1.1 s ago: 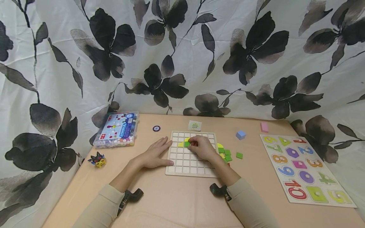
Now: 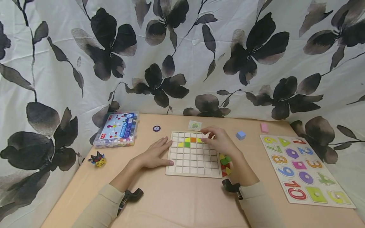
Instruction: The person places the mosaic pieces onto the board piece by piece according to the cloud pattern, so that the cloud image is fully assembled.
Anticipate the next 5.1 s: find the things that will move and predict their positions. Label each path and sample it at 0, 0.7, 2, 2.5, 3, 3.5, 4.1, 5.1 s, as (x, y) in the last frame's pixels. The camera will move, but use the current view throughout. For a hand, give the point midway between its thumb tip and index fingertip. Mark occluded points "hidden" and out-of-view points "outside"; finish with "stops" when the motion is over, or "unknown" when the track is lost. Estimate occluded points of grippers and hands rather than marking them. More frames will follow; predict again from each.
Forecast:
green square mosaic tile: (239, 155) (239, 155) (238, 155) (235, 152) (226, 144) (210, 138) (199, 139) (193, 145)
right hand: (199, 136) (222, 132) (237, 157) (235, 151) (226, 143) (210, 138) (198, 140) (193, 145)

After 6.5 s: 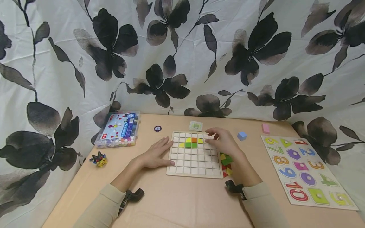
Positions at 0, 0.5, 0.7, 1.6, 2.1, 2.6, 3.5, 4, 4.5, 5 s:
green square mosaic tile: (229, 153) (229, 153) (229, 153) (229, 153) (229, 153) (229, 152) (219, 141) (209, 140) (203, 142) (202, 144)
right hand: (205, 137) (217, 137) (222, 139) (227, 152) (226, 153) (228, 152) (219, 141) (209, 141) (204, 142) (201, 144)

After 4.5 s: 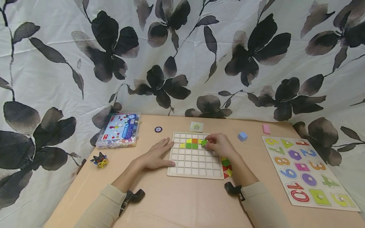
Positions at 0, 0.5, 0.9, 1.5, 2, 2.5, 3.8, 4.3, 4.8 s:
right hand: (204, 143) (201, 146) (201, 147) (201, 147) (204, 142) (213, 135) (219, 147) (220, 147) (221, 144)

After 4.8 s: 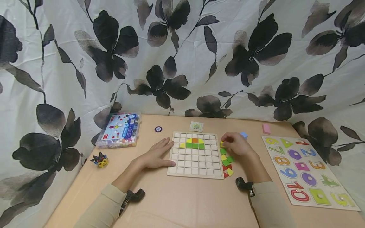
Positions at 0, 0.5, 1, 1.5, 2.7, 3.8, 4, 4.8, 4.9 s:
yellow mosaic tile: (222, 144) (218, 140) (212, 142) (208, 145) stops
right hand: (221, 143) (217, 139) (211, 141) (206, 144) (206, 145) (222, 151) (223, 155) stops

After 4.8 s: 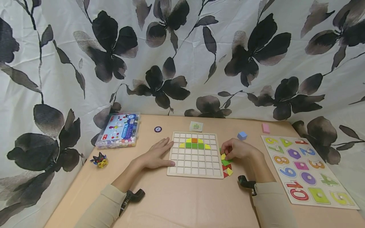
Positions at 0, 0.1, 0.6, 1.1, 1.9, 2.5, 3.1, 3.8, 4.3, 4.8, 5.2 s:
yellow mosaic tile: (223, 156) (223, 156) (223, 154) (215, 143) (194, 140) (185, 146) (182, 150) stops
right hand: (223, 158) (223, 158) (222, 155) (213, 144) (193, 140) (183, 145) (179, 149) (179, 151) (179, 152) stops

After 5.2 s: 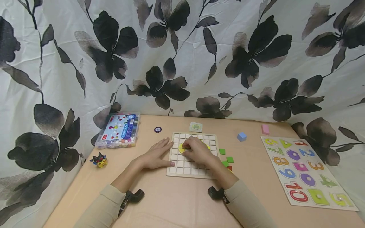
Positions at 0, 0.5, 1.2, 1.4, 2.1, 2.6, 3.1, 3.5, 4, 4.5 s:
green square mosaic tile: (222, 151) (222, 151) (222, 151) (222, 151) (222, 151) (223, 150) (223, 151) (219, 142) (211, 139) (201, 139)
right hand: (182, 151) (193, 140) (212, 138) (216, 140) (220, 152) (221, 152) (222, 150) (219, 141) (211, 139) (202, 140)

